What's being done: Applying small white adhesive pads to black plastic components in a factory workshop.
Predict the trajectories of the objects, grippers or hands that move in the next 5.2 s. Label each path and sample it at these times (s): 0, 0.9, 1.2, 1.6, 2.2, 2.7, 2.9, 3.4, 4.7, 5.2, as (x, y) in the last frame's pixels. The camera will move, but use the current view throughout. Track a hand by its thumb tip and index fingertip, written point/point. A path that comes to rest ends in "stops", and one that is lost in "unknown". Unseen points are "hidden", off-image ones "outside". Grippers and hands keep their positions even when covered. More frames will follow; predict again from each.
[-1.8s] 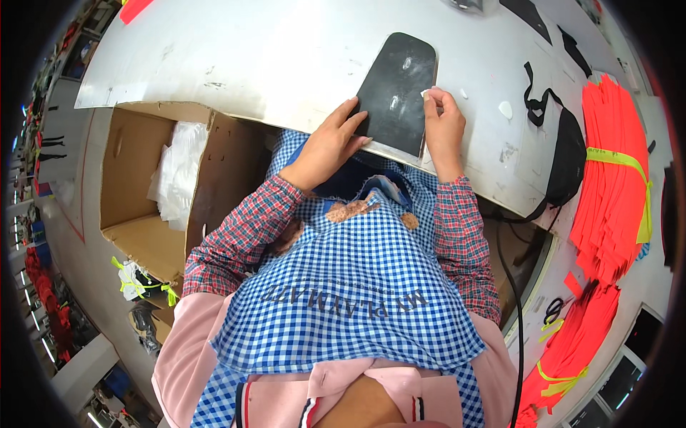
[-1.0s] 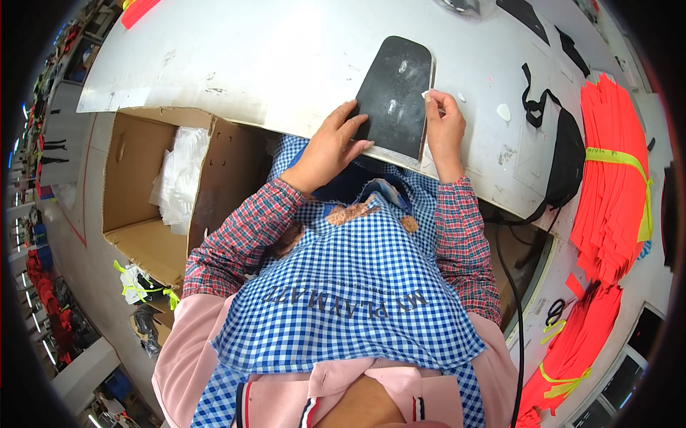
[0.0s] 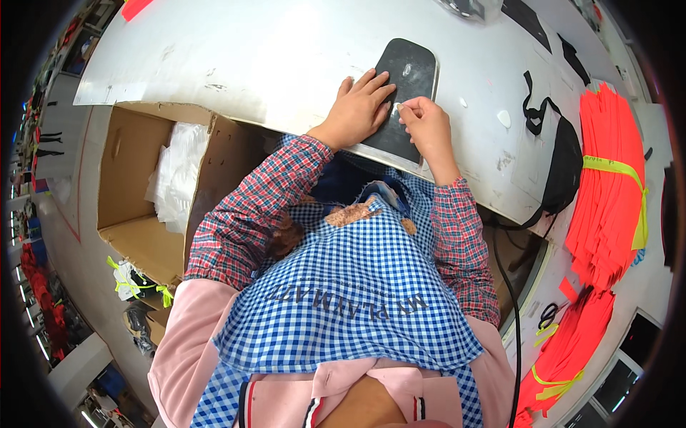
black template with two slots: (403, 94) (403, 94) (403, 94) (403, 94) (403, 94) (405, 98) (404, 97) (467, 107) (424, 132) (451, 137)
small white chalk piece: (398, 106) (404, 92) (413, 68) (412, 67) (415, 72) (425, 85) (417, 87) (485, 110) (436, 129) hidden
right hand: (401, 108)/(402, 111) (404, 95)/(406, 99) (413, 67)/(417, 71) (410, 68)/(416, 72) (412, 74)/(418, 77) (426, 87)/(431, 88) (419, 90)/(422, 92) (490, 113)/(481, 108) (439, 134)/(433, 129) (467, 139)/(452, 128)

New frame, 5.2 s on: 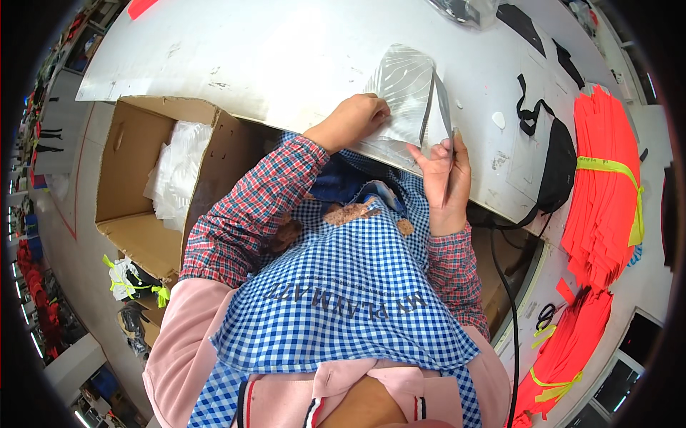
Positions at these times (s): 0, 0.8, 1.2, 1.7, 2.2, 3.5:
black template with two slots: (446, 134) (429, 125) (433, 117) (422, 116) stops
translucent plastic sheet: (401, 102) (399, 101) (397, 99) (389, 94) (148, 94) hidden
left hand: (385, 119)/(385, 115) (382, 120)/(385, 115) (392, 139)/(396, 123) (370, 97)/(371, 99) (100, 129)/(103, 124) (273, 134)/(279, 107)
right hand: (462, 137)/(448, 127) (450, 130)/(438, 120) (445, 128)/(437, 124) (440, 128)/(431, 125) (436, 128)/(428, 120) (438, 125)/(429, 117)

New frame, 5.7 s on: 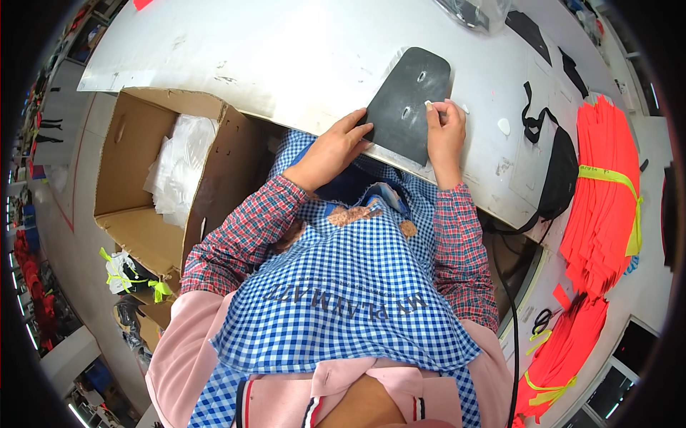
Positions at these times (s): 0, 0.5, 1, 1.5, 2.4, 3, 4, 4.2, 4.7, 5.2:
small white chalk piece: (428, 104) (424, 104) (424, 107) (427, 109) (404, 109) (404, 109) (418, 73) (414, 83) (412, 75) (423, 97)
left hand: (365, 147)/(371, 125) (363, 147)/(370, 127) (363, 144)/(370, 123) (380, 118)/(382, 95) (383, 114)/(397, 96) (385, 115)/(397, 97) (382, 116)/(397, 97) (383, 124)/(397, 105) unknown
right hand: (427, 106)/(431, 107) (426, 107)/(430, 109) (426, 110)/(430, 111) (427, 114)/(432, 113) (409, 111)/(411, 114) (404, 112)/(408, 114) (415, 72)/(422, 77) (414, 81)/(422, 85) (413, 75)/(420, 80) (425, 97)/(430, 100)

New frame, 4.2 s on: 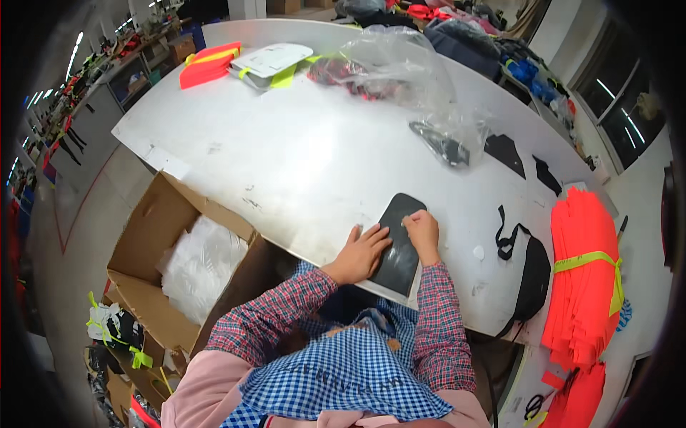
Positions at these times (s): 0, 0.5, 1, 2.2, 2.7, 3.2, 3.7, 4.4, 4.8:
black template with two slots: (399, 243) (399, 243) (399, 243) (443, 246) (414, 260) (411, 253) stops
small white chalk piece: (404, 219) (402, 212) (410, 232) (451, 249) (435, 255) (419, 261) (414, 261) (414, 260) (419, 257)
translucent plastic sheet: hidden hidden hidden (398, 239) (394, 241) (393, 225) (390, 216) (162, 198) (181, 237)
right hand: (404, 218)/(411, 221) (404, 213)/(409, 216) (412, 232)/(416, 235) (450, 252)/(446, 250) (426, 267)/(421, 266) (420, 264)/(414, 259) (417, 263)/(411, 258) (418, 260)/(412, 260) (421, 259)/(414, 253)

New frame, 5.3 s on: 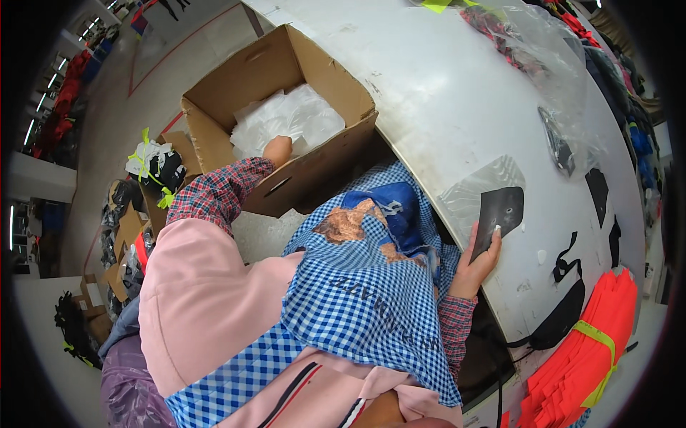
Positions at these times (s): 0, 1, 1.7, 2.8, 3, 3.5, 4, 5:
black template with two slots: (497, 217) (497, 216) (492, 212) (491, 203) stops
left hand: (288, 148)/(285, 148) (319, 65)/(323, 59) (440, 210)/(454, 197) (445, 211)/(458, 196) (445, 212)/(459, 196) (445, 211)/(456, 195) (460, 212)/(472, 191) (473, 198)/(484, 183)
right hand: (500, 232)/(494, 223) (496, 232)/(492, 225) (497, 230)/(492, 228) (496, 218)/(498, 222) stops

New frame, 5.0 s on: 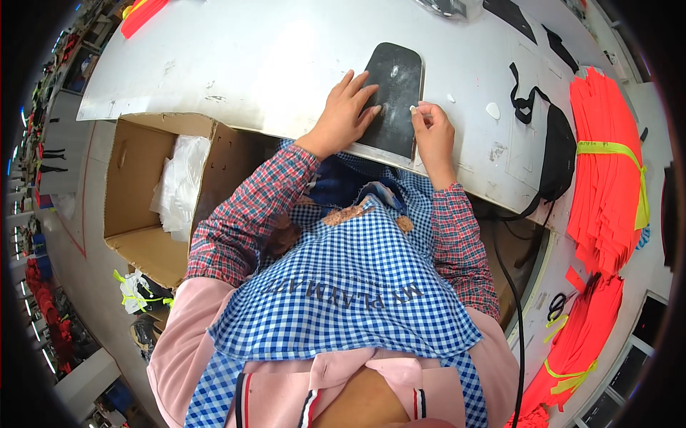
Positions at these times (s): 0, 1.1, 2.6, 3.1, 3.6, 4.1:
black template with two slots: (391, 98) (391, 98) (391, 98) (391, 98) (393, 95) (421, 93)
small white chalk piece: (413, 108) (389, 108) (399, 71) (414, 76) (406, 91) (435, 90)
left hand: (375, 111)/(375, 89) (376, 110)/(383, 91) (377, 108)/(383, 90) (377, 108)/(383, 91) (376, 109)/(383, 89) (363, 100)/(365, 81)
right hand: (414, 113)/(419, 111) (390, 109)/(396, 112) (399, 70)/(407, 72) (411, 79)/(416, 82) (409, 92)/(415, 93) (437, 93)/(436, 95)

